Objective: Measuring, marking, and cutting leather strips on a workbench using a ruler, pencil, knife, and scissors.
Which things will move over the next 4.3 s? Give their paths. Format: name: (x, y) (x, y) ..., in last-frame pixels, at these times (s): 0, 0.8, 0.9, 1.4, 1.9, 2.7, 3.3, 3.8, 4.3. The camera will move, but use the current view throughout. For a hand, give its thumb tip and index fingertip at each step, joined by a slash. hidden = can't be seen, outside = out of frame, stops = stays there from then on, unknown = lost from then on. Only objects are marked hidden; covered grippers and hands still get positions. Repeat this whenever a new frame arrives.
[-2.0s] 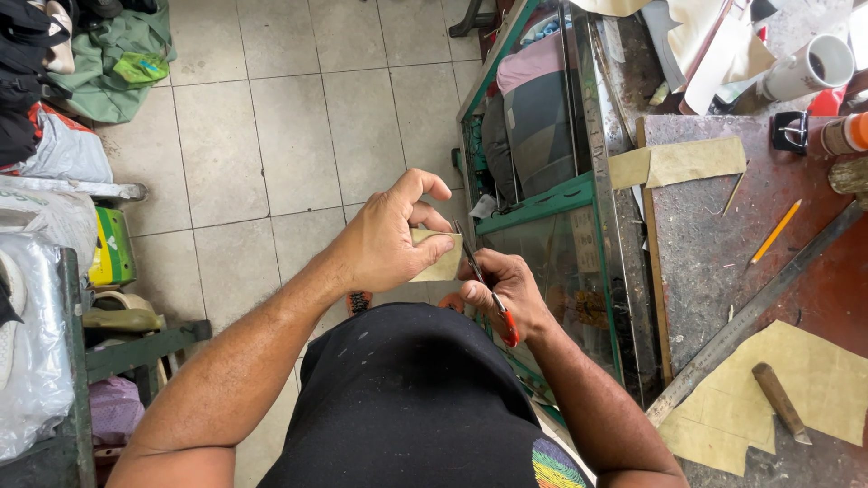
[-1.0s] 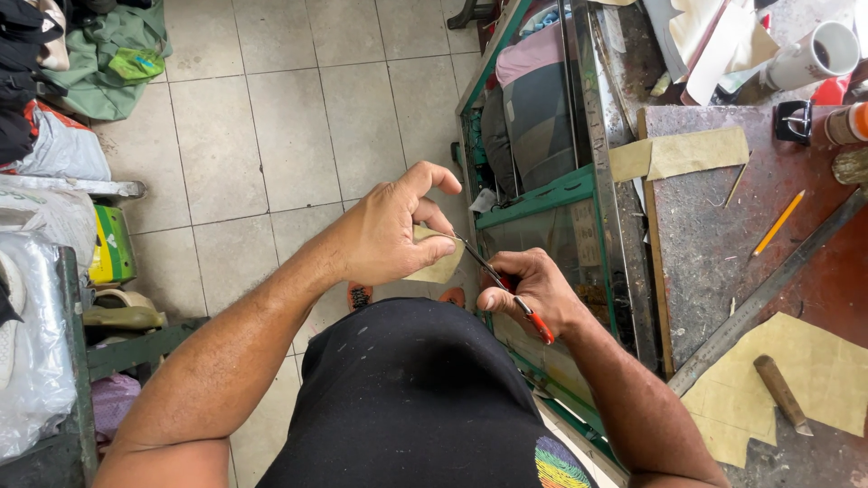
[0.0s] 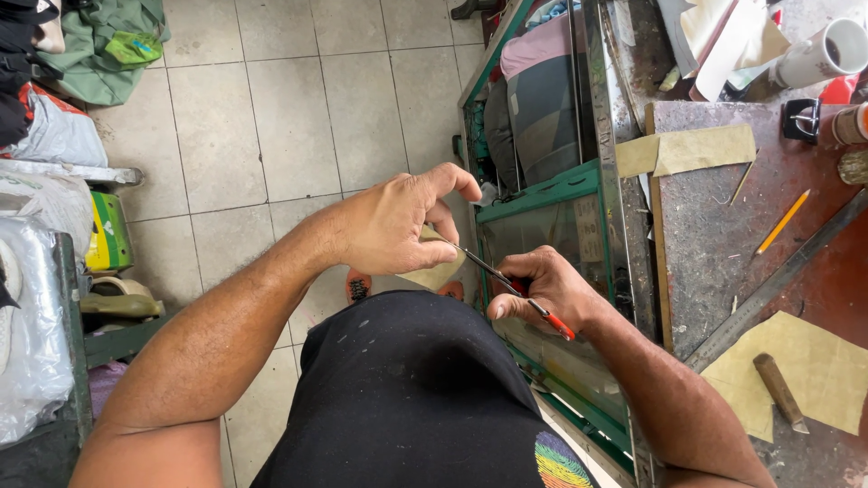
orange-handled scissors: (522, 291) (504, 177) (506, 175) (541, 253) (593, 390) (673, 315) (713, 235) stops
tan leather strip with rounded end: (437, 266) (445, 172) (447, 174) (497, 195) (633, 177) (692, 113) (695, 129) stops
left hand: (445, 253)/(473, 205) (443, 174)/(418, 137) (439, 179)/(421, 142) (489, 204)/(506, 180) (659, 170)/(694, 149) (740, 100)/(761, 88) (770, 110)/(807, 71) unknown
right hand: (490, 312)/(499, 300) (460, 172)/(482, 149) (462, 171)/(485, 150) (515, 225)/(542, 213) (584, 366)/(605, 367) (676, 290)/(696, 303) (721, 235)/(761, 230) (580, 255)/(583, 257) (551, 344)/(551, 347)

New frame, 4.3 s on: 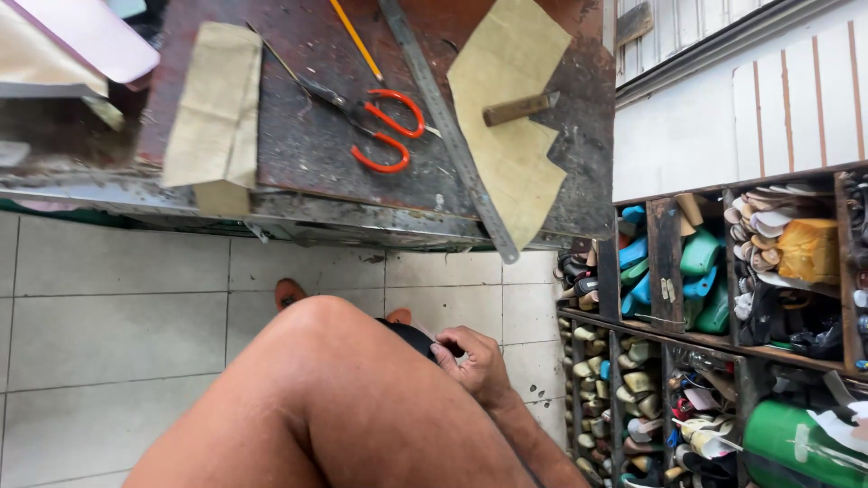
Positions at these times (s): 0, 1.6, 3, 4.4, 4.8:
wooden-handled knife: (519, 108) (519, 108) (381, 74) (363, 112) (363, 112)
long steel ruler: (448, 129) (448, 129) (448, 129) (458, 97) (512, 153)
left hand: (441, 487)/(470, 486) (777, 310)/(765, 298) (548, 258)/(505, 235) (560, 261)/(547, 238) (519, 201)/(510, 176)
right hand: (433, 347)/(436, 343) (552, 136)/(557, 113) (411, 90)/(382, 60) (516, 192)/(505, 154) (584, 237)/(575, 207)

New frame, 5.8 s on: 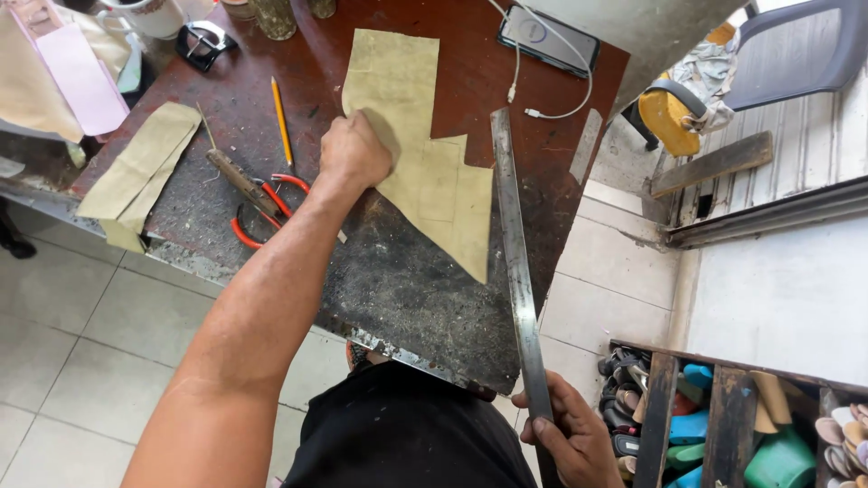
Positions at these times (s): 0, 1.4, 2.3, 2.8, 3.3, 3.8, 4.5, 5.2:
wooden-handled knife: (241, 183) (240, 156) (436, 416) (437, 429) (426, 435) (432, 435) stops
long steel ruler: (519, 285) (418, 196) (446, 243) (451, 258) (449, 264) (450, 254) stops
left hand: (377, 151)/(356, 125) (261, 310)/(253, 291) (439, 201)/(439, 150) (452, 215)/(449, 157) (443, 216)/(447, 157) (452, 222)/(448, 156) stops
right hand: (539, 415)/(538, 369) (258, 183)/(252, 154) (442, 421)/(458, 370) (434, 434)/(460, 371) (426, 442)/(445, 372) (433, 448)/(450, 372) (434, 440)/(451, 367) (434, 439)/(451, 368)

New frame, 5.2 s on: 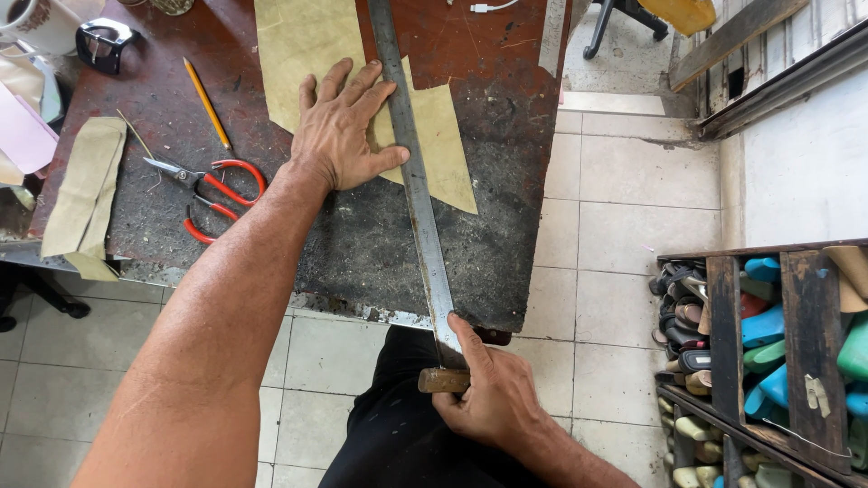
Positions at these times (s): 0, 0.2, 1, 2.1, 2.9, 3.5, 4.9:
wooden-handled knife: (445, 381) (446, 381) (449, 380) (448, 381) (431, 401) (442, 396) (464, 387)
left hand: (408, 154)/(391, 83) (407, 156)/(390, 83) (408, 153)/(390, 81) (407, 154)/(391, 82) (395, 127)/(368, 53) (394, 131)/(376, 77) (406, 147)/(389, 79)
right hand: (449, 391)/(452, 313) (450, 392)/(453, 314) (449, 389)/(456, 312) (451, 388)/(456, 312) (424, 394)/(437, 327) (436, 378)/(441, 332) (437, 386)/(456, 326)

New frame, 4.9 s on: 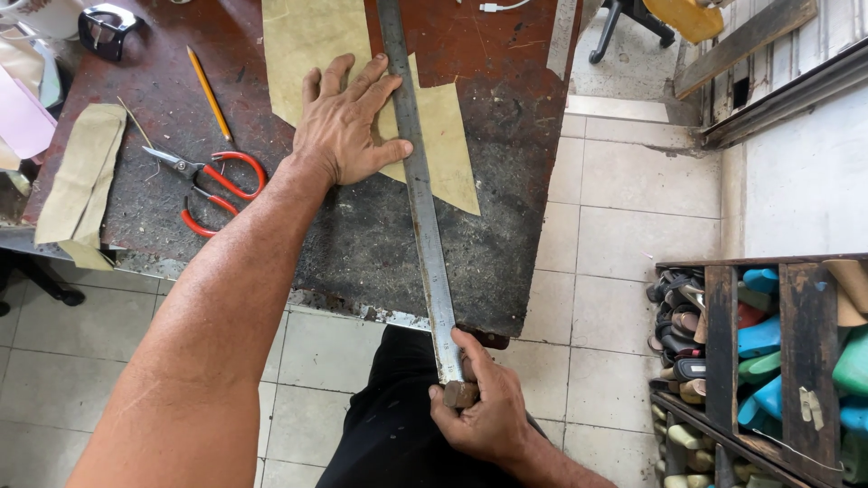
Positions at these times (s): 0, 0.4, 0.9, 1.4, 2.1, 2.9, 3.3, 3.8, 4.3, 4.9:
wooden-handled knife: (461, 392) (462, 390) (462, 391) (462, 391) (461, 388) (591, 338) (471, 95) (450, 72) (449, 72) (446, 60)
left hand: (411, 148)/(396, 78) (412, 147)/(397, 78) (412, 145)/(397, 78) (413, 147)/(397, 78) (413, 144)/(397, 80) (427, 178)/(404, 84) (426, 182)/(408, 84) (422, 177)/(408, 80) stops
right hand: (435, 390)/(455, 330) (436, 389)/(457, 329) (437, 388)/(457, 329) (437, 390)/(454, 330) (437, 390)/(456, 330) (557, 318)/(534, 298) (440, 91)/(435, 75) (429, 69)/(428, 54) (427, 67)/(427, 56) (417, 55)/(423, 54)

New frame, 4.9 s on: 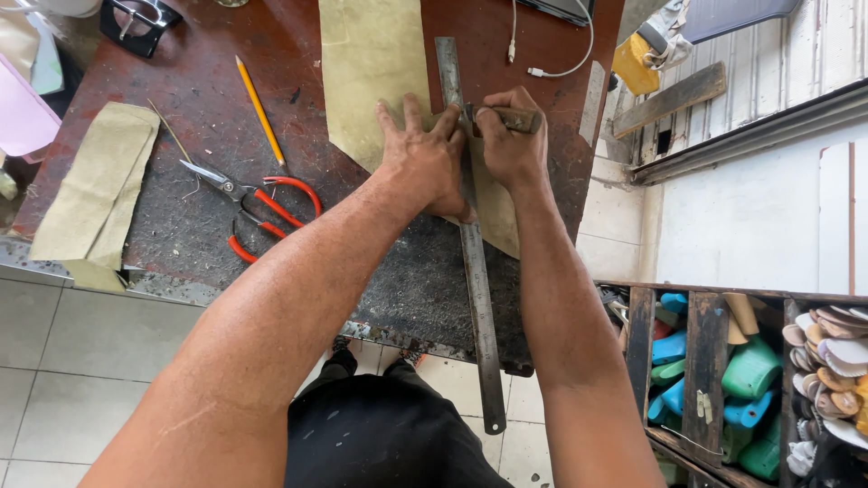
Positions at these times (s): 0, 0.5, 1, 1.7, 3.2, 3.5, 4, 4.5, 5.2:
wooden-handled knife: (507, 119) (513, 159) (538, 303) (503, 361) (648, 243) (678, 242) (665, 291) (575, 287) (552, 275)
tan leather strip with narrow tab: hidden hidden (494, 197) (494, 197) (498, 176) (498, 171) (468, 313) (458, 319) (490, 278)
left hand: (477, 221)/(466, 125) (471, 213)/(467, 123) (473, 222)/(471, 134) (472, 224)/(461, 130) (513, 245)/(499, 224) (499, 218)/(498, 212) (423, 369)/(417, 324) (361, 362)/(344, 339) (491, 285)/(483, 276)
right hand: (482, 110)/(485, 109) (489, 152)/(493, 149) (505, 287)/(511, 290) (473, 349)/(485, 345) (608, 227)/(621, 230) (645, 238)/(623, 224) (629, 299)/(613, 277) (539, 291)/(540, 278) (517, 278)/(518, 262)

